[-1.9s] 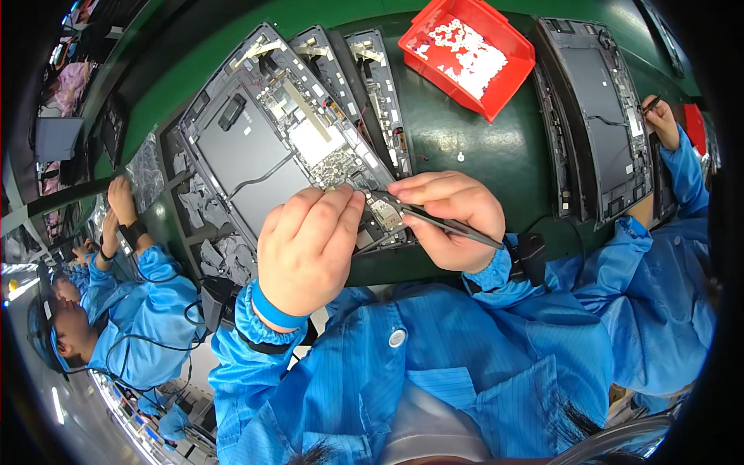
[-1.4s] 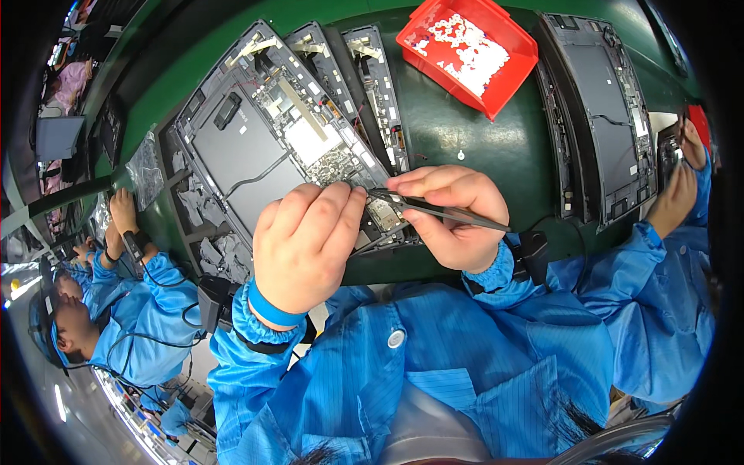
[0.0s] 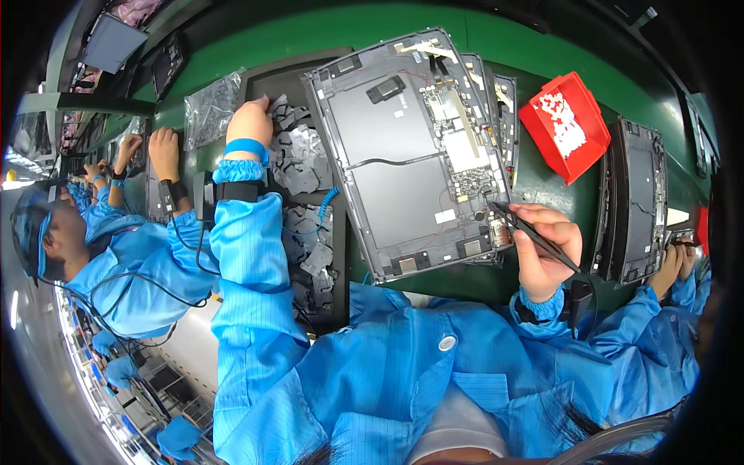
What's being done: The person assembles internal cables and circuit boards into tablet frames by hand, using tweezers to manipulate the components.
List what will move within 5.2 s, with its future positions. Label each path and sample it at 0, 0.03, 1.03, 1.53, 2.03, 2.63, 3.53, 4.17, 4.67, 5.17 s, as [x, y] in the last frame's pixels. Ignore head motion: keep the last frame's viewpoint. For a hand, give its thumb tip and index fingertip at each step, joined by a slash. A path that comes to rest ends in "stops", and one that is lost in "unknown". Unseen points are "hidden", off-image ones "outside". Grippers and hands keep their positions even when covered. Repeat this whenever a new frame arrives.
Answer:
black tweezers: [535, 237] [535, 236] [499, 136] [523, 123] [514, 116] [514, 117] [517, 116] [509, 133] [498, 138] [543, 166]
gray tablet frame with circuit board: [407, 157] [407, 157] [407, 157] [407, 157] [407, 157] [407, 157] [407, 157] [407, 157] [415, 154] [423, 139]
small gray plate with flex cable: [274, 107] [276, 106] [405, 48] [412, 45] [413, 43] [416, 44] [420, 46] [418, 48] [422, 58] [434, 56]
left hand: [268, 110]/[265, 97] [267, 110]/[265, 99] [407, 56]/[405, 14] [415, 61]/[420, 44] [417, 54]/[412, 37] unknown
right hand: [514, 231]/[540, 229] [515, 230]/[541, 228] [471, 123]/[490, 112] [492, 113]/[512, 109] [491, 113]/[504, 104] [490, 111]/[503, 104] [488, 104]/[501, 105] [480, 113]/[496, 118] [470, 118]/[492, 121] [504, 143]/[511, 125]

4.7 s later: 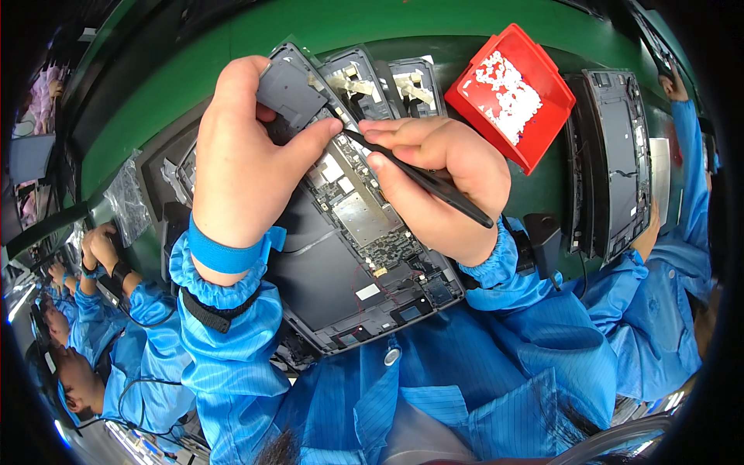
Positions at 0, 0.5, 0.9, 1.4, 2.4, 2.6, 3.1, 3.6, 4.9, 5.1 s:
black tweezers: [421, 179] [493, 191] [451, 231] [498, 184] [478, 181] [510, 188] [465, 261] [493, 285] [522, 250] [489, 255]
gray tablet frame with circuit board: [328, 209] [321, 214] [301, 226] [123, 98] [102, 148] stops
gray tablet frame with circuit board: hidden outside outside outside outside outside [331, 219] [336, 226] [340, 220] [338, 219]
left hand: [311, 120]/[277, 72] [216, 205]/[159, 165] [252, 270]/[211, 242] [112, 158]/[110, 153] [142, 23]/[161, 27] [113, 46]/[136, 47] [220, 123]/[213, 105] [391, 248]/[403, 244] [389, 268]/[401, 263] [394, 277]/[404, 275]
right hand: [376, 159]/[407, 158] [433, 175]/[438, 148] [412, 218]/[414, 198] [468, 167]/[462, 137] [443, 181]/[448, 150] [443, 179]/[488, 127] [422, 287]/[445, 253] [469, 253]/[474, 252] [475, 258]/[485, 239] [453, 270]/[457, 250]

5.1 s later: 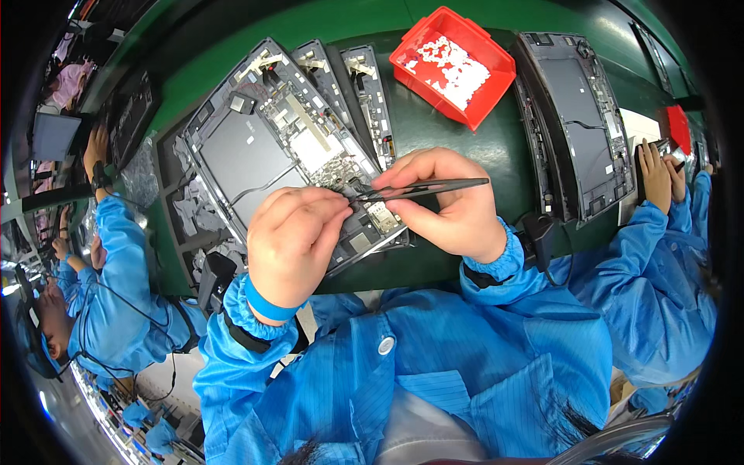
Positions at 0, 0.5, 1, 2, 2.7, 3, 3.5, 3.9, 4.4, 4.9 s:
black tweezers: [423, 188] [424, 199] [417, 213] [422, 221] [433, 227] [436, 226] [358, 101] [377, 88] stops
small gray plate with flex cable: hidden hidden hidden hidden hidden [179, 143] [172, 95] [256, 64] [246, 67] [246, 66]
left hand: [338, 215]/[340, 204] [340, 218]/[344, 206] [360, 239]/[357, 215] [333, 263]/[356, 238] [180, 168]/[176, 163] [188, 141]/[172, 150] [168, 116]/[164, 94] [263, 71]/[263, 51] [256, 71]/[255, 53] [255, 71]/[255, 52]
right hand: [390, 205]/[389, 182] [391, 207]/[395, 191] [386, 209]/[393, 200] [390, 215]/[401, 208] [410, 217]/[423, 215] [402, 219]/[415, 210] [332, 110]/[334, 87] [348, 97]/[359, 77] [351, 87]/[363, 73] [350, 88]/[360, 82]

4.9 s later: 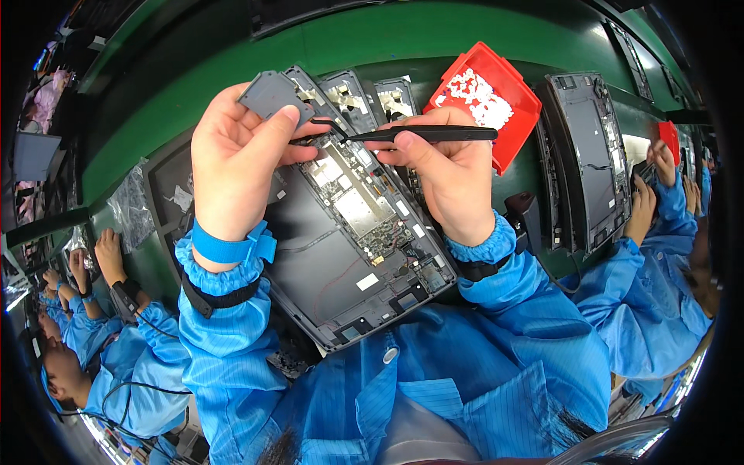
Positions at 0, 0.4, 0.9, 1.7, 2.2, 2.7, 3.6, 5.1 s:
black tweezers: [424, 134] [423, 133] [419, 139] [403, 174] [398, 162] [438, 226] [453, 163] [450, 250]
gray tablet frame with circuit board: [328, 217] [328, 217] [328, 217] [328, 215] [322, 216] [317, 225] [133, 145] [109, 191]
gray tablet frame with circuit board: [323, 12] [323, 12] [323, 12] [323, 12] [323, 12] [323, 12] [323, 12] [336, 214]
small gray plate with flex cable: [274, 99] [279, 98] [278, 101] [298, 113] [306, 108] [289, 104] hidden hidden
left hand: [289, 107]/[283, 81] [288, 108]/[275, 83] [297, 110]/[261, 69] [317, 128]/[297, 101] [317, 132]/[305, 92] [276, 264]/[236, 233] [143, 164]/[145, 169] [240, 120]/[234, 95]
right hand: [398, 136]/[407, 128] [389, 136]/[402, 129] [377, 135]/[392, 133] [370, 162]/[385, 157] [369, 159]/[386, 150] [411, 216]/[406, 203] [429, 157]/[423, 137] [416, 282]/[427, 237]

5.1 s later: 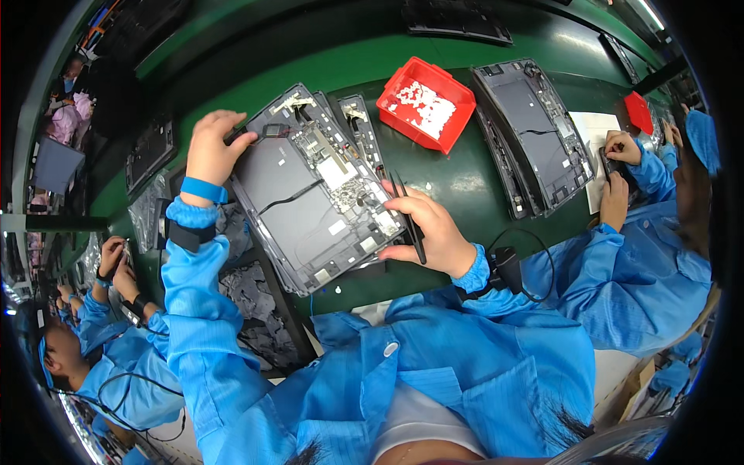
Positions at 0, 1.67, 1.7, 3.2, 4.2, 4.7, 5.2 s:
black tweezers: [409, 219] [463, 148] [462, 158] [427, 211] [422, 216] [414, 183] [367, 144]
left hand: [246, 134]/[242, 116] [345, 221]/[348, 210] [344, 223]/[348, 212] [353, 252]/[367, 221] [198, 201]/[182, 206] [196, 209]/[199, 190] [191, 210]/[189, 200]
right hand: [385, 252]/[385, 206] [433, 143]/[437, 138] [429, 154]/[432, 148] [400, 220]/[415, 208] [402, 227]/[416, 209] [395, 195]/[406, 173] [342, 150]/[351, 134]

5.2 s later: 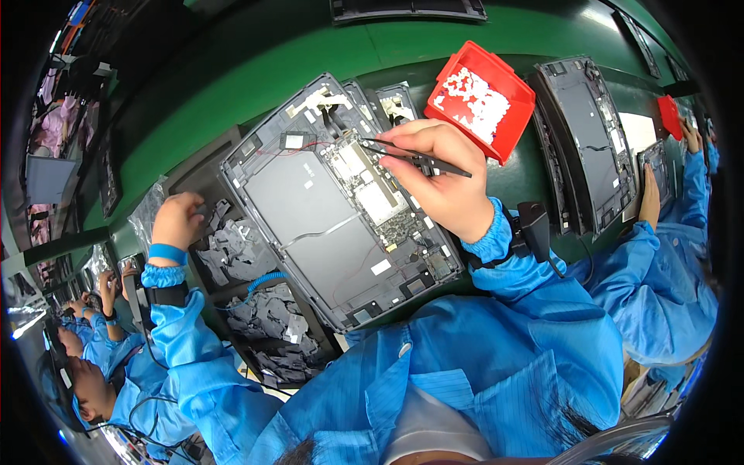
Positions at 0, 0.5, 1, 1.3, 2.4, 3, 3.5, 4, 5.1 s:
black tweezers: [418, 158] [422, 154] [432, 137] [431, 138] [428, 153] [417, 174] [415, 168] [429, 206] [455, 166]
gray tablet frame with circuit board: [343, 207] [343, 207] [343, 207] [343, 207] [343, 207] [343, 207] [344, 209] [335, 208] [190, 104]
small gray plate with flex cable: [200, 210] [251, 123] [296, 108] [299, 109] [308, 116] [317, 124] [321, 122] [306, 111] hidden
left hand: [196, 219]/[193, 209] [250, 126]/[246, 105] [301, 103]/[302, 96] [305, 106]/[304, 97] [314, 111]/[315, 95] [328, 134]/[317, 105] [342, 141]/[327, 101] [263, 227]/[234, 202] [164, 127]/[155, 140]
right hand: [386, 164]/[398, 145] [387, 158]/[401, 142] [404, 139]/[413, 128] [407, 137]/[412, 130] [395, 147]/[410, 150] [389, 162]/[408, 162] [388, 157]/[410, 163] [409, 187]/[398, 169] [430, 170]/[429, 139]

